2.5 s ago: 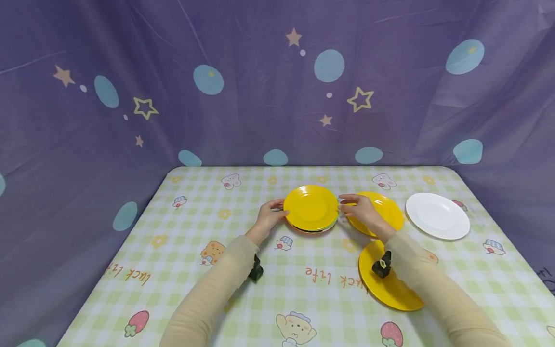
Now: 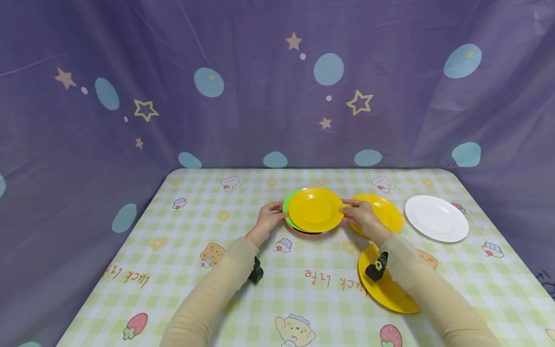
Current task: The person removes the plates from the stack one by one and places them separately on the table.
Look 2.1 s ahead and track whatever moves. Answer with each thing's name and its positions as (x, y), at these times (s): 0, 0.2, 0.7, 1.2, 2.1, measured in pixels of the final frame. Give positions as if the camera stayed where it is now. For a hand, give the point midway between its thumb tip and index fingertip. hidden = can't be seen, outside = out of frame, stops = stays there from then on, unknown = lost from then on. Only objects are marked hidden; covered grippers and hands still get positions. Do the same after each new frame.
yellow plastic plate: (316, 210) (317, 210) (321, 210) (328, 210) (342, 213)
right hand: (335, 204) (336, 204) (341, 204) (348, 203) (362, 205)

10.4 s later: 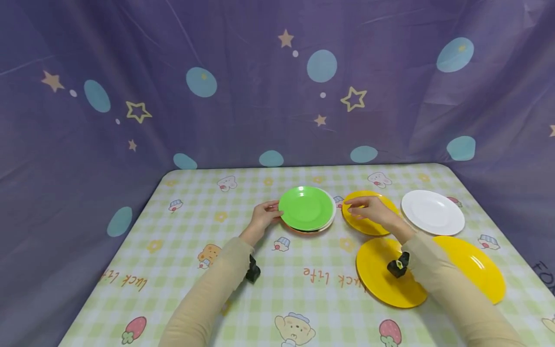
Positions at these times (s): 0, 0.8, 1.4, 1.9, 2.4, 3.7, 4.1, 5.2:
green plastic plate: (305, 208) (304, 208) (300, 209) (298, 209) (288, 205) (262, 203) (256, 205) (249, 214)
left hand: (275, 208) (274, 207) (269, 206) (266, 205) (257, 204) (231, 204) (224, 205) (218, 209)
right hand: (341, 206) (328, 204) stops

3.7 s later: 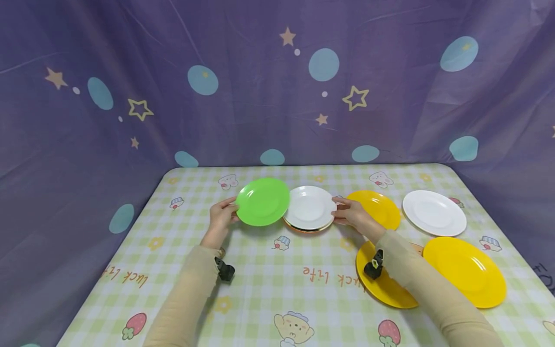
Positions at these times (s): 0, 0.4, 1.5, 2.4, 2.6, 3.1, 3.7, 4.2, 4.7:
green plastic plate: (263, 201) (256, 203) (250, 212) stops
left hand: (232, 202) (225, 204) (219, 207) (220, 208) (221, 208) (226, 198) (252, 199) (267, 203) (276, 204)

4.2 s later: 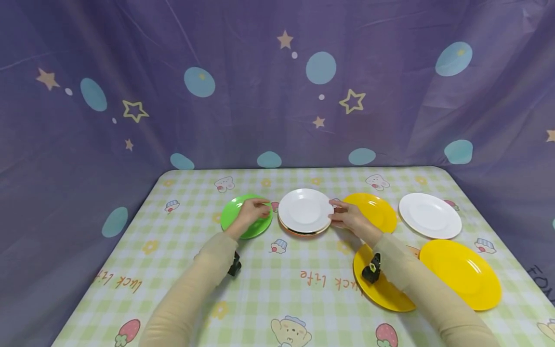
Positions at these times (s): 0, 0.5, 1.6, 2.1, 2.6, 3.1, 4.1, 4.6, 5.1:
white plastic plate: (305, 210) (305, 210) (306, 210) (305, 211) (305, 211) (304, 211) (299, 212) (288, 210) (276, 205)
left hand: (264, 206) (273, 207) (276, 209) (276, 209) (275, 209) (274, 210) (267, 209) (257, 207) (246, 206)

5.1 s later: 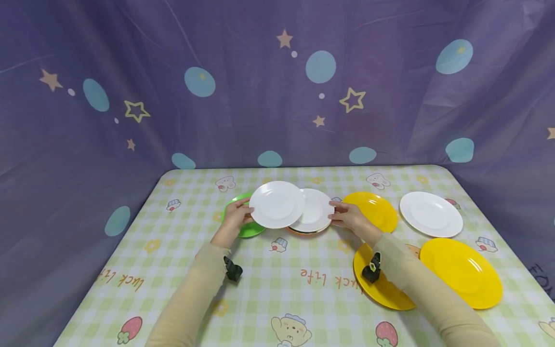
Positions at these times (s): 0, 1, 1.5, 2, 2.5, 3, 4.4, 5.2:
white plastic plate: (277, 204) (253, 202) (240, 204) (224, 206) (211, 209) (199, 213) (192, 219) (193, 219)
left hand: (247, 205) (223, 205) (209, 208) (192, 212) (179, 215) (167, 219) (160, 225) (163, 224)

